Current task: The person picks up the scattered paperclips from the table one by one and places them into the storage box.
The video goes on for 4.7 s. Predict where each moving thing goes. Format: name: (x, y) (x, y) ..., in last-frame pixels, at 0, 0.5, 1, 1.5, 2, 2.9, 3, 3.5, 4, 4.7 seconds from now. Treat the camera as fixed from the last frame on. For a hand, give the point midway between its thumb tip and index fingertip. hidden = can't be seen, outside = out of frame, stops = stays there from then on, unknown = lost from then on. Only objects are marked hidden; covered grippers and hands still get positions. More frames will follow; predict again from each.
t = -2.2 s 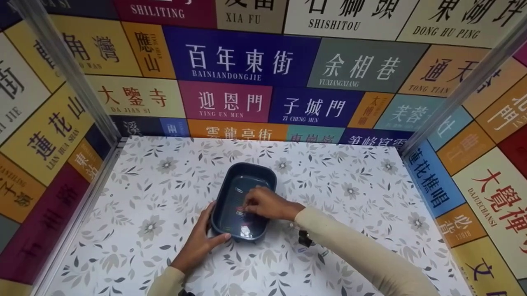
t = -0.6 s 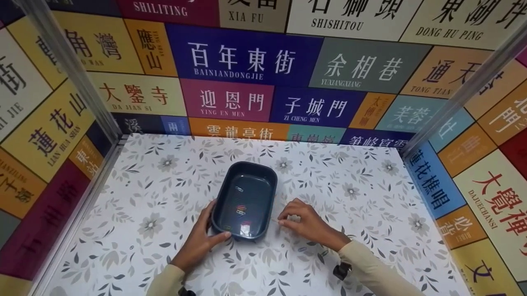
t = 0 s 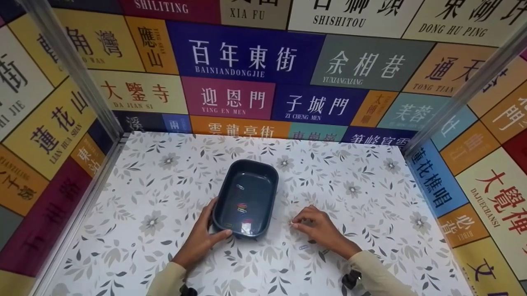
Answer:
blue paperclip: (303, 246) (303, 246) (303, 246) (303, 246) (303, 246) (301, 248) (301, 247) (301, 240) (292, 232) (282, 220)
right hand: (298, 221) (306, 227) (309, 235) (311, 242) (310, 243) (310, 243) (310, 243) (309, 234) (300, 226) (291, 215)

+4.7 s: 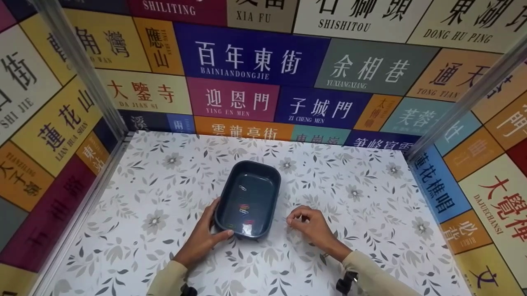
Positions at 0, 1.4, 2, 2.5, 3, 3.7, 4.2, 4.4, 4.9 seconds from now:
blue paperclip: (284, 222) (271, 206) (265, 203) (260, 199) (255, 198) (248, 195) (242, 192) stops
right hand: (292, 217) (280, 203) (273, 199) (269, 195) (265, 193) (257, 190) (253, 187) stops

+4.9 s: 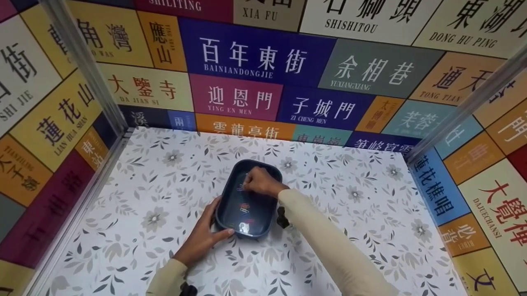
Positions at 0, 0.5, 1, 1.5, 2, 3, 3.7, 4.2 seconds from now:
right hand: (251, 186) (251, 188) (247, 182) (256, 180) (268, 185) (297, 210) (313, 223) (321, 229)

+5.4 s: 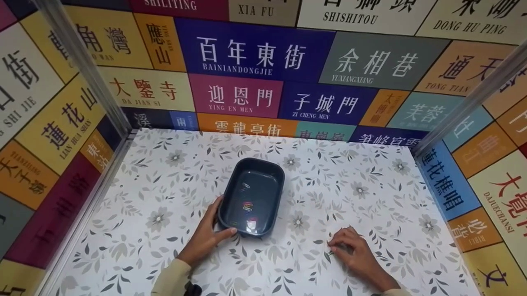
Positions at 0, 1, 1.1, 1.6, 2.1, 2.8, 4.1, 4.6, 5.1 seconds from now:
green paperclip: (331, 252) (330, 253) (329, 253) (329, 252) (328, 249) (320, 240) (292, 227) (283, 219) (276, 214)
right hand: (334, 243) (337, 247) (337, 247) (337, 247) (338, 246) (328, 236) (301, 224) (294, 217) (284, 211)

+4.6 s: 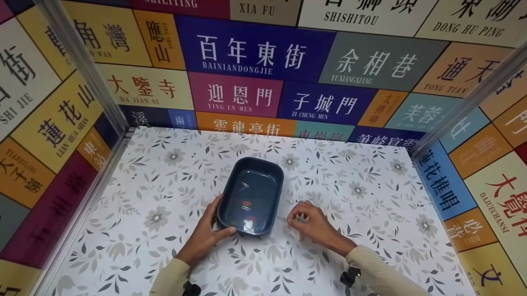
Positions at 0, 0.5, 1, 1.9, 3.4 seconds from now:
green paperclip: (282, 219) (276, 214) (270, 209) (260, 198) (249, 195)
right hand: (293, 217) (284, 211) (279, 205) (269, 192) (258, 189)

